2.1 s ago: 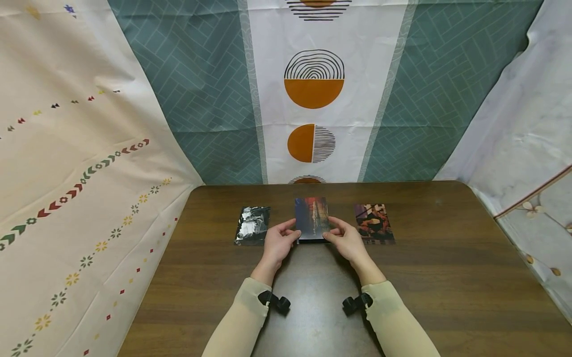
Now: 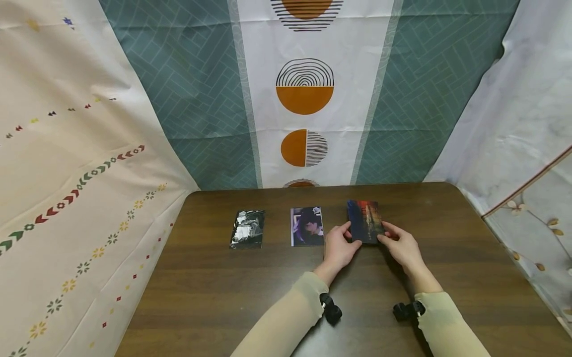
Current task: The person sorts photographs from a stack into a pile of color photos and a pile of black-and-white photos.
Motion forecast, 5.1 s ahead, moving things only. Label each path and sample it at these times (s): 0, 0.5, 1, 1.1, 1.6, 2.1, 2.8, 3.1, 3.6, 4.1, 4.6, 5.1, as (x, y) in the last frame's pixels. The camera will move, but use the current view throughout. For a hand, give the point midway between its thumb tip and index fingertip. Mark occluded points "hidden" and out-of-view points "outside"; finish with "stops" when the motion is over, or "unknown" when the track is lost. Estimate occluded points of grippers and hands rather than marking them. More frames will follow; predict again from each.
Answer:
left hand: (353, 232) (355, 234) (355, 233) (355, 234) (354, 234) (355, 234) (355, 234) (353, 233) (346, 234) (327, 234) (299, 232) (290, 234)
right hand: (378, 229) (380, 229) (379, 229) (379, 229) (379, 229) (379, 229) (380, 229) (381, 229) (380, 227) (361, 224) (333, 228) (321, 232)

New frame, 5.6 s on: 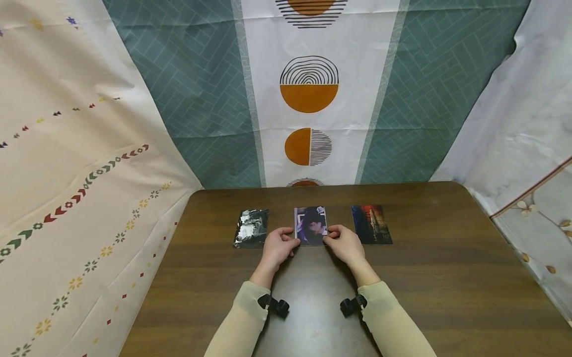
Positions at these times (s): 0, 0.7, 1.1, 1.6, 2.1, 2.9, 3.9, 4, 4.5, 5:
purple portrait photo: (310, 225) (311, 225) (311, 226) (311, 224) (310, 223) (310, 222) (316, 216) (318, 216) (333, 216) (354, 218)
left hand: (294, 236) (295, 237) (295, 236) (295, 235) (295, 234) (295, 232) (301, 227) (303, 227) (318, 228) (340, 230)
right hand: (324, 234) (324, 234) (323, 233) (324, 233) (324, 233) (323, 231) (330, 225) (332, 225) (347, 225) (368, 227)

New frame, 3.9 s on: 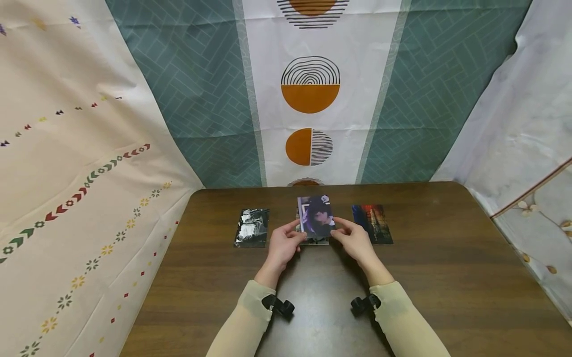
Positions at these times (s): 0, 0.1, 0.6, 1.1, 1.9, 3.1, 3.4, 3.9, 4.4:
purple portrait photo: (316, 216) (318, 216) (333, 217) (354, 218) (372, 223) stops
left hand: (301, 227) (303, 227) (319, 228) (340, 230) (360, 234) stops
right hand: (331, 225) (332, 225) (348, 225) (368, 228) (384, 235) stops

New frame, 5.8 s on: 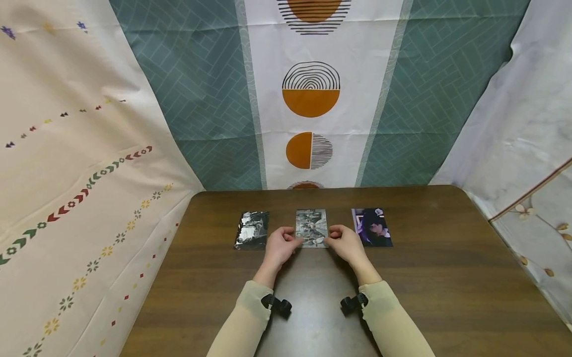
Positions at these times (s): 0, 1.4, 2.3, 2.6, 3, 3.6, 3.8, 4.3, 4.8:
black-and-white group photo: (312, 228) (311, 226) (311, 226) (311, 225) (312, 224) (306, 222) (299, 222) (276, 222) (256, 225)
left hand: (296, 235) (297, 237) (296, 237) (296, 236) (296, 234) (290, 230) (284, 230) (259, 232) (240, 233)
right hand: (325, 234) (323, 234) (323, 235) (323, 234) (324, 234) (318, 232) (312, 232) (287, 233) (266, 236)

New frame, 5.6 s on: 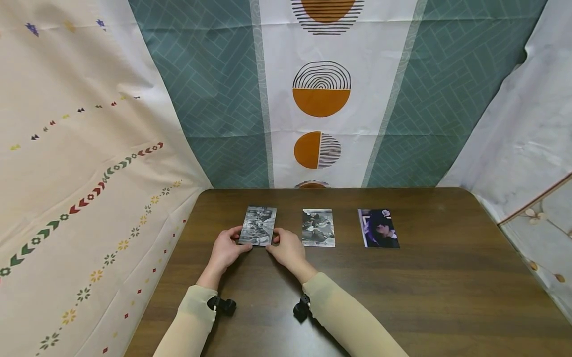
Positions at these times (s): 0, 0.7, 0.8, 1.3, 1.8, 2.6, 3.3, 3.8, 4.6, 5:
left hand: (244, 237) (244, 238) (244, 239) (244, 239) (244, 238) (265, 230) (302, 235) stops
right hand: (267, 239) (268, 240) (268, 240) (268, 239) (268, 239) (286, 234) (321, 228) (331, 234) stops

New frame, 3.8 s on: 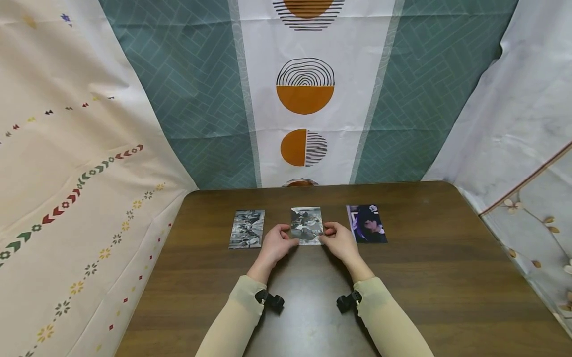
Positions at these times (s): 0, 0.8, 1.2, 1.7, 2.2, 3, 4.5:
black-and-white photo with pale border: (307, 226) (306, 225) (307, 225) (305, 225) (305, 224) (283, 225) (248, 229)
left hand: (292, 234) (292, 234) (291, 235) (291, 234) (291, 229) (270, 234) (236, 240)
right hand: (320, 232) (318, 231) (318, 233) (317, 235) (316, 234) (293, 236) (256, 239)

